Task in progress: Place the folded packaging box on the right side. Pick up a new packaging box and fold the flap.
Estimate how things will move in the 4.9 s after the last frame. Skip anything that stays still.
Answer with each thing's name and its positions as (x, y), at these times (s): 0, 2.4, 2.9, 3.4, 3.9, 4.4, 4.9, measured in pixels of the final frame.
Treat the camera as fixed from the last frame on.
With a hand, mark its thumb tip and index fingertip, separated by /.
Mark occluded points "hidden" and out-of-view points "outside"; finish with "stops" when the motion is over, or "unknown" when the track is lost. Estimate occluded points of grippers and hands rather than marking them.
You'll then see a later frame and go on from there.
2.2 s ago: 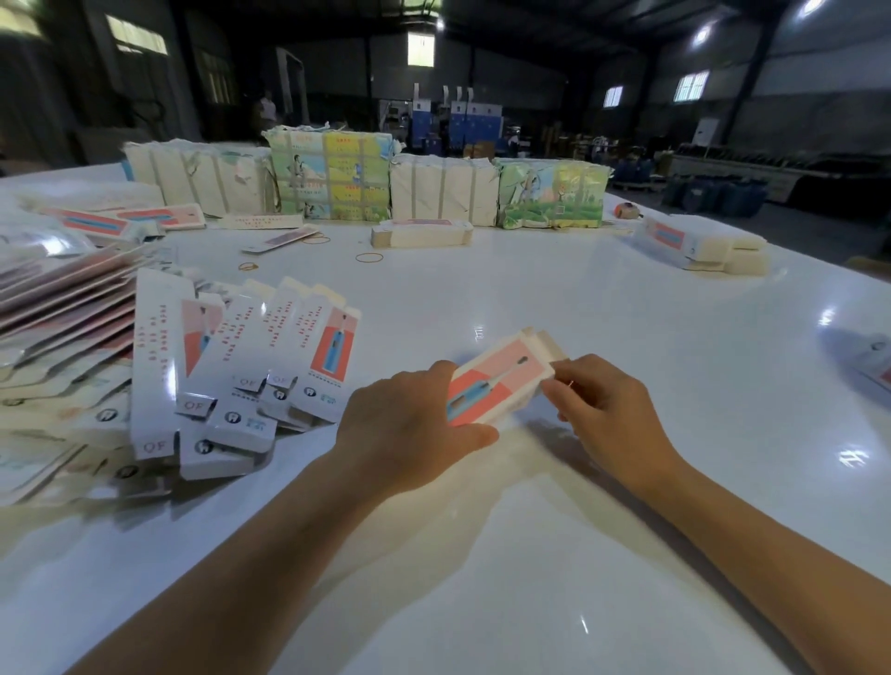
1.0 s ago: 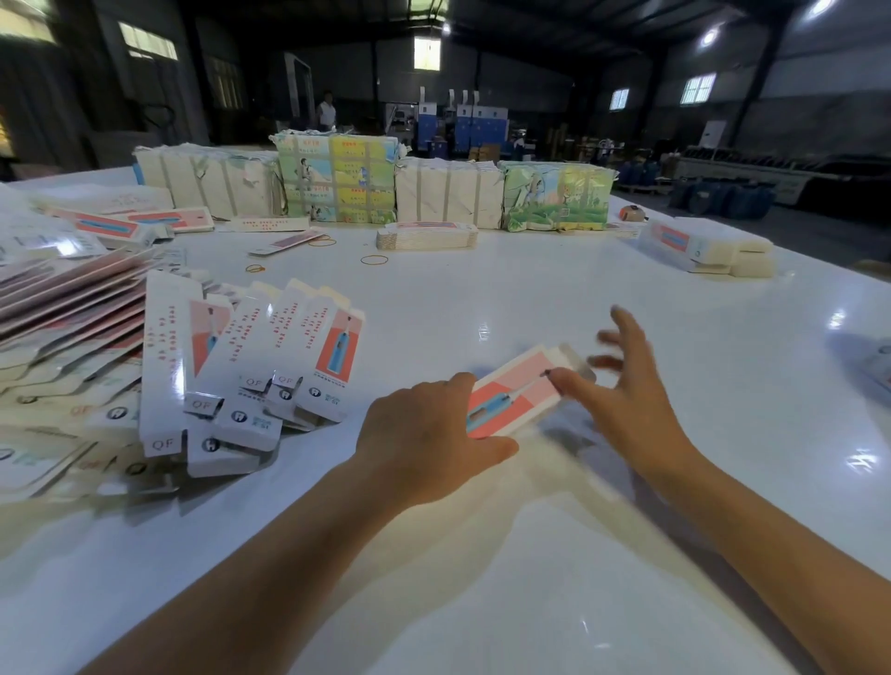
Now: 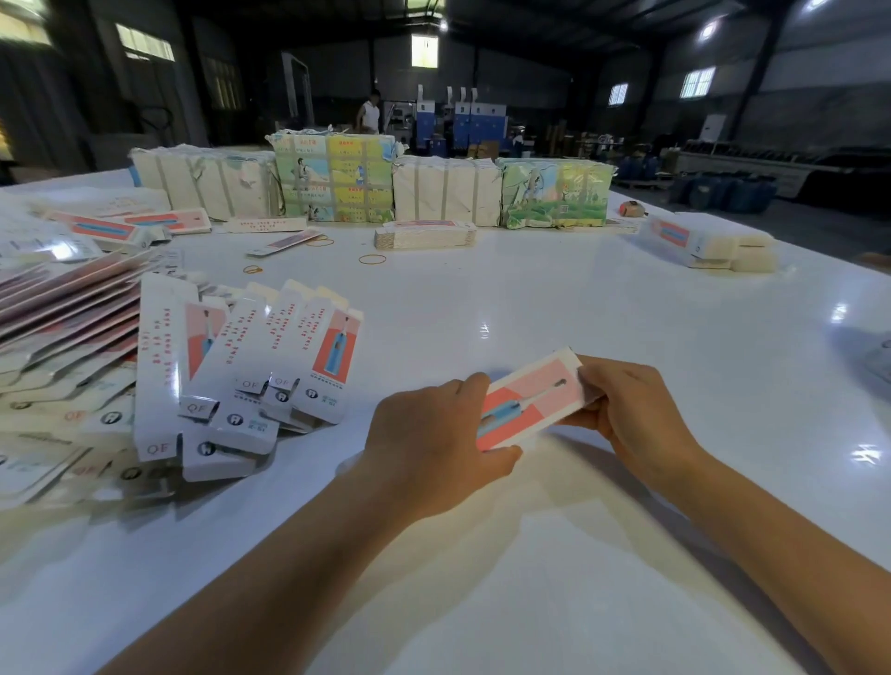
white and pink toothbrush box: (494, 415) outside outside hidden hidden hidden hidden
white and pink toothbrush box: (323, 353) (323, 353) (323, 353) (323, 353) (336, 348) (412, 311) (483, 436)
right hand: (582, 369)/(545, 367) outside (713, 288)/(689, 284) (595, 396)/(587, 405) (596, 390)/(579, 396) (592, 389)/(581, 396) (595, 377)/(590, 388)

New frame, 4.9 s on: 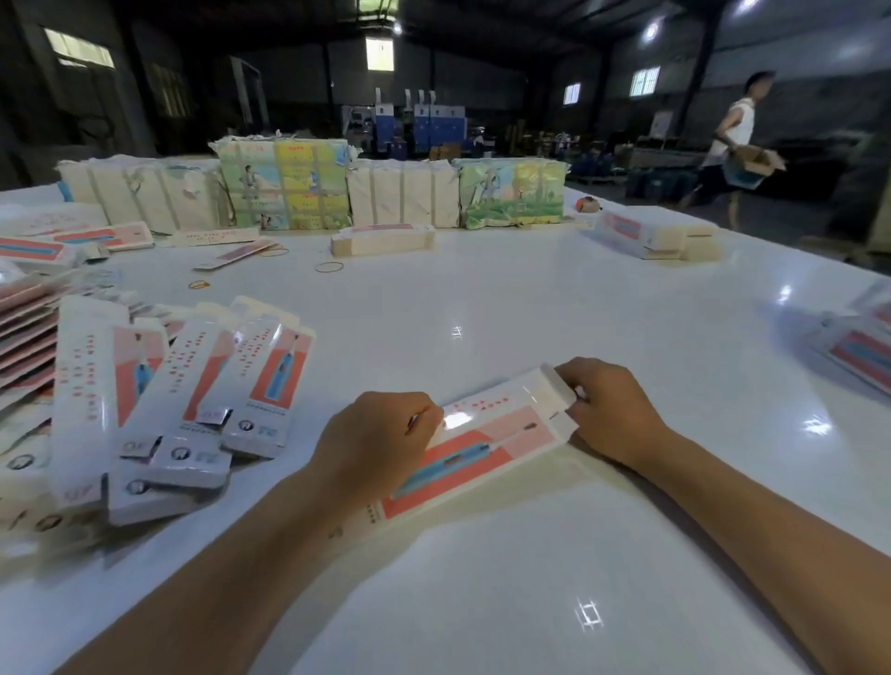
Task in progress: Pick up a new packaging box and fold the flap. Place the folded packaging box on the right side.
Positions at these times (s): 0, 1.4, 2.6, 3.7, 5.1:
white and pink toothbrush box: (443, 454) (448, 416) (464, 416) (469, 420) outside
left hand: (436, 403)/(415, 438) (491, 457)/(445, 400) (503, 443)/(458, 382) (500, 450)/(462, 373) unknown
right hand: (553, 384)/(549, 394) (543, 367)/(551, 317) (553, 349)/(528, 362) (533, 374)/(534, 326) outside

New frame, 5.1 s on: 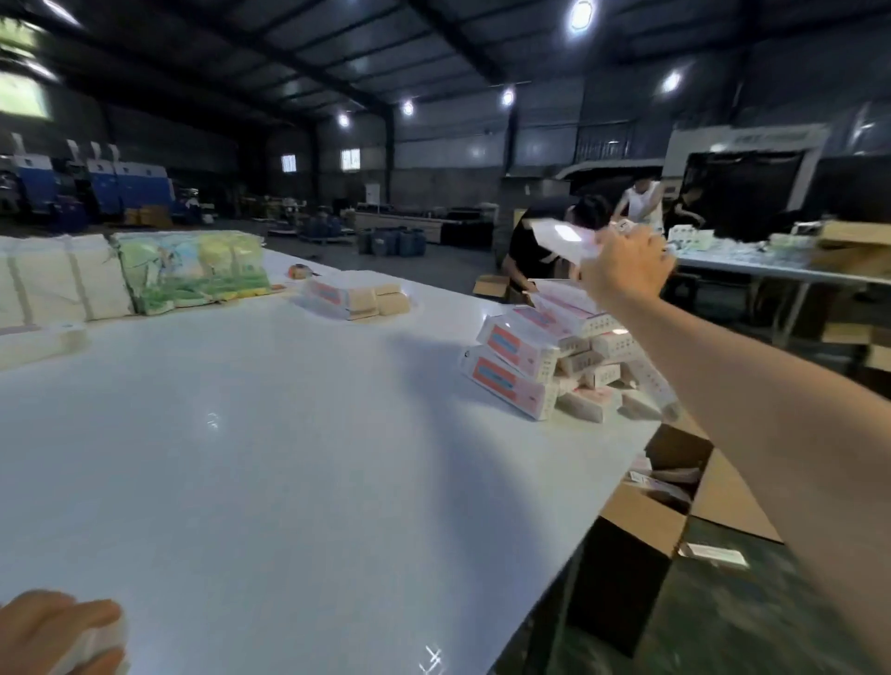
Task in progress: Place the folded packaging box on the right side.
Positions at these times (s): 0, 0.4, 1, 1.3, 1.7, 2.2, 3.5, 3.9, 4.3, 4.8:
white and pink toothbrush box: (585, 245) (596, 282) hidden hidden hidden hidden hidden hidden hidden hidden
right hand: (600, 263)/(604, 246) (502, 237)/(504, 216) (219, 528)/(214, 540) (240, 527)/(218, 538) (237, 526)/(218, 539) (217, 525)/(217, 532) (228, 467)/(210, 474) (178, 508)/(160, 469) (189, 525)/(164, 545) (161, 506)/(210, 429)

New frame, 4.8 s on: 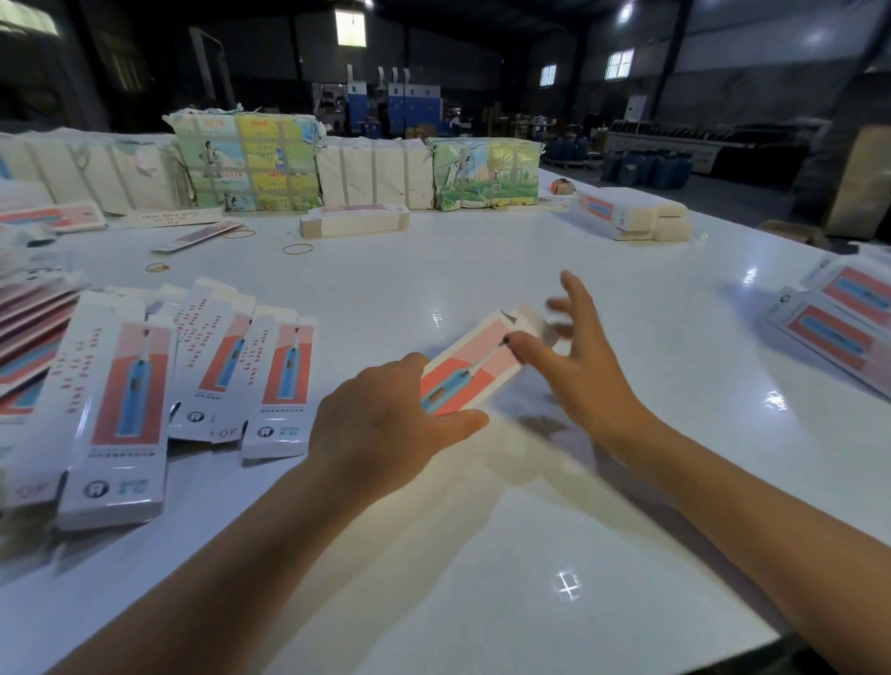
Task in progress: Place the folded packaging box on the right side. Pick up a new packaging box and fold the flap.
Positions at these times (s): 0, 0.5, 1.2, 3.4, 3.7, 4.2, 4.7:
white and pink toothbrush box: (436, 385) (444, 394) (447, 391) outside hidden hidden hidden
left hand: (487, 411)/(443, 377) (494, 420)/(454, 371) (491, 424)/(454, 361) (507, 413)/(497, 402) (499, 417)/(507, 416) (450, 368)/(448, 353) (326, 359)/(273, 349)
right hand: (511, 331)/(542, 286) (517, 330)/(493, 362) (543, 347)/(515, 370) outside (558, 261)/(539, 253) (477, 366)/(474, 374) (477, 370)/(474, 381)

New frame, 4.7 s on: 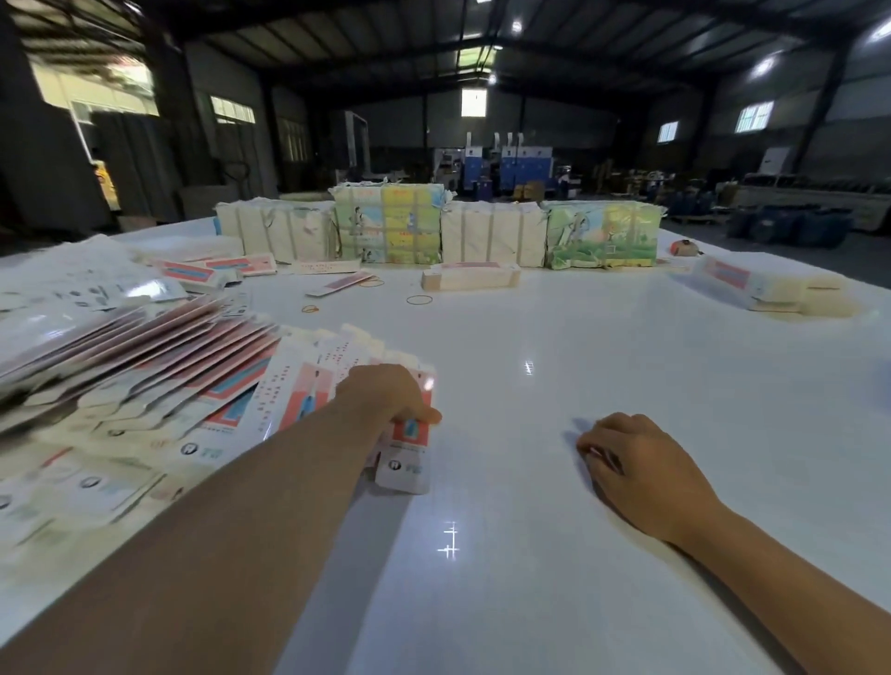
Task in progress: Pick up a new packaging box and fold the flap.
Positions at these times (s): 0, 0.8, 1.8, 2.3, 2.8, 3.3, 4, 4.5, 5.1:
white and pink toothbrush box: (404, 425) (515, 483) (509, 453) (514, 463) (512, 461) (524, 464) (523, 456) (528, 454) (521, 455)
left hand: (439, 415)/(396, 400) (570, 530)/(538, 434) (552, 479)/(520, 436) (547, 495)/(528, 431) (547, 491)/(522, 428) (559, 488)/(533, 427) (553, 488)/(528, 419) (555, 485)/(525, 419) (538, 490)/(525, 424)
right hand: (588, 449)/(583, 460) (588, 460)/(576, 458) (596, 426)/(593, 408) (594, 438)/(577, 438) (595, 422)/(641, 356) (579, 421)/(572, 431) (623, 419)/(588, 423) (586, 419)/(572, 401) (562, 461)/(570, 364)

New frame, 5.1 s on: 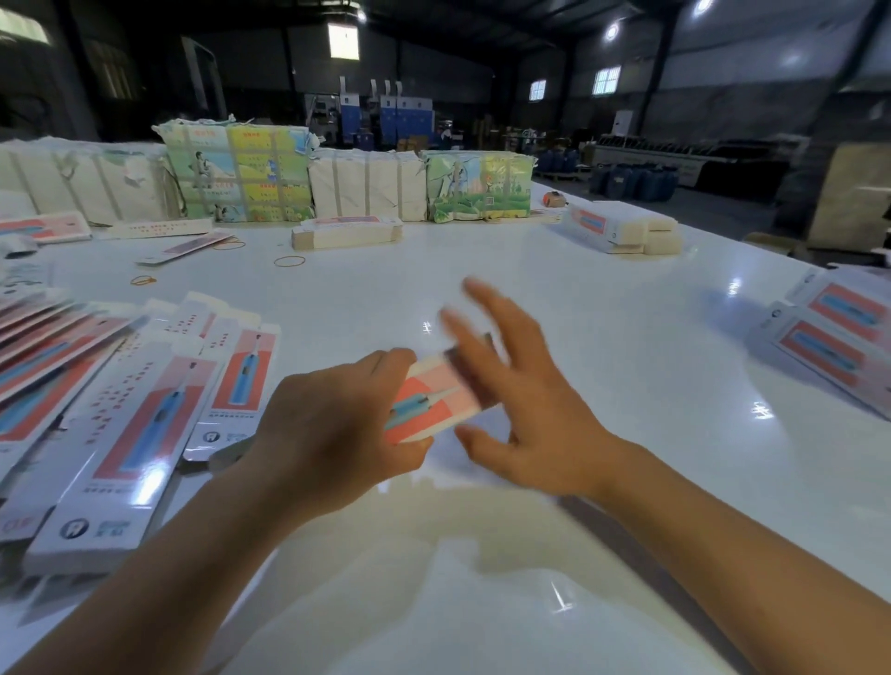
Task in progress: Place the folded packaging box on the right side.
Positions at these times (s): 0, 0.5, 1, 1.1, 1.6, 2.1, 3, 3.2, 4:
white and pink toothbrush box: (400, 409) (681, 215) outside outside hidden hidden hidden hidden hidden
white and pink toothbrush box: (129, 430) (129, 430) (129, 430) (129, 430) (129, 430) (129, 430) (227, 358) (398, 414) (400, 394)
right hand: (446, 408)/(446, 304) (683, 246)/(691, 208) outside outside (522, 374)/(517, 391) (531, 386)/(524, 397) (515, 379)/(515, 396) (519, 378)/(517, 385) (532, 346)/(514, 342)

